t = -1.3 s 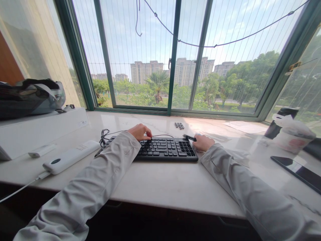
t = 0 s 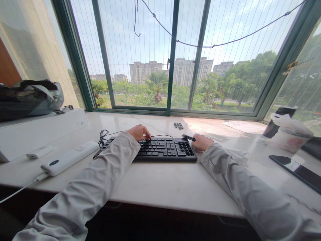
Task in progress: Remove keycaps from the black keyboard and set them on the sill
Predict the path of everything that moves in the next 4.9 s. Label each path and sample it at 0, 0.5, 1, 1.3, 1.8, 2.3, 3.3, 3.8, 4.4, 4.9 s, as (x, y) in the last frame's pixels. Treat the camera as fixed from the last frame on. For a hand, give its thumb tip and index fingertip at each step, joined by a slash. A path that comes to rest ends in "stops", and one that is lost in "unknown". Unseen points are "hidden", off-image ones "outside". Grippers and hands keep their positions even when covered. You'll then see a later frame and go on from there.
black keycap puller tool: (190, 138) (190, 138) (196, 123) (193, 127) (192, 128) (191, 130) (194, 131) (195, 131) (193, 133) (194, 138)
left hand: (149, 140)/(152, 139) (149, 139)/(150, 138) (178, 148)/(178, 147) (183, 156)/(181, 150) stops
right hand: (194, 143)/(194, 143) (194, 143)/(194, 143) (188, 123)/(193, 130) (184, 127)/(190, 134) (183, 129)/(189, 135) (182, 132)/(188, 138) (185, 132)/(190, 138) (187, 132)/(190, 138) (183, 132)/(189, 143) (181, 139)/(188, 151)

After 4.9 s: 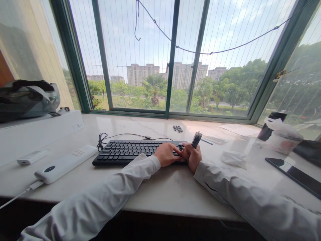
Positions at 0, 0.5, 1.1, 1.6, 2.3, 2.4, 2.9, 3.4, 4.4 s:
black keycap puller tool: (196, 141) (199, 141) (189, 140) (186, 145) (188, 137) (188, 137) (190, 135) (196, 130) (192, 133)
wide black keycap: hidden (180, 155) (176, 140) (176, 141) (177, 141) (177, 141) (172, 141) (169, 134) hidden
left hand: (185, 160)/(183, 155) (185, 160)/(181, 155) (178, 143)/(178, 139) (176, 143)/(176, 139) (177, 140)/(178, 141) (176, 141)/(178, 140) (173, 144)/(173, 141) (170, 137)/(169, 134) (174, 132)/(175, 128)
right hand: (183, 142)/(190, 154) (184, 143)/(191, 154) (182, 142)/(183, 145) (188, 147)/(180, 140) (181, 140)/(180, 145) (181, 140)/(180, 144) (185, 136)/(183, 141) (194, 132)/(193, 135) (197, 136)/(195, 137)

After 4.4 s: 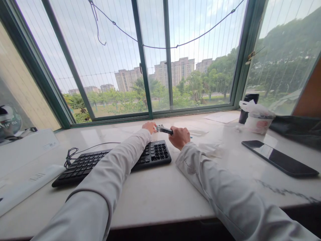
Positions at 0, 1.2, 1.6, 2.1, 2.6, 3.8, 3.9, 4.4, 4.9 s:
black keycap puller tool: (167, 131) (174, 127) (169, 123) (160, 126) (160, 128) (158, 128) (157, 127) (155, 127) (158, 127)
left hand: (156, 132)/(157, 127) (148, 142)/(149, 143) (151, 145)/(150, 145) stops
right hand: (172, 133)/(171, 134) (169, 129)/(170, 134) (159, 121)/(166, 131) (151, 126)/(157, 133) (151, 127)/(156, 133) (149, 128)/(154, 132) (148, 128)/(153, 132) (145, 126)/(152, 133) (150, 127)/(156, 134)

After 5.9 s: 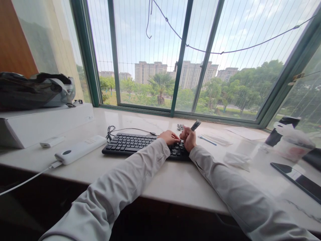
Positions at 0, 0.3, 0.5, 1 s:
black keycap puller tool: (194, 127) (191, 127) (189, 127) (186, 129)
small black keycap: (181, 141) (179, 133) stops
left hand: (180, 142)/(179, 140) (180, 134)/(179, 133) (181, 132)/(180, 131) (182, 134)/(180, 130)

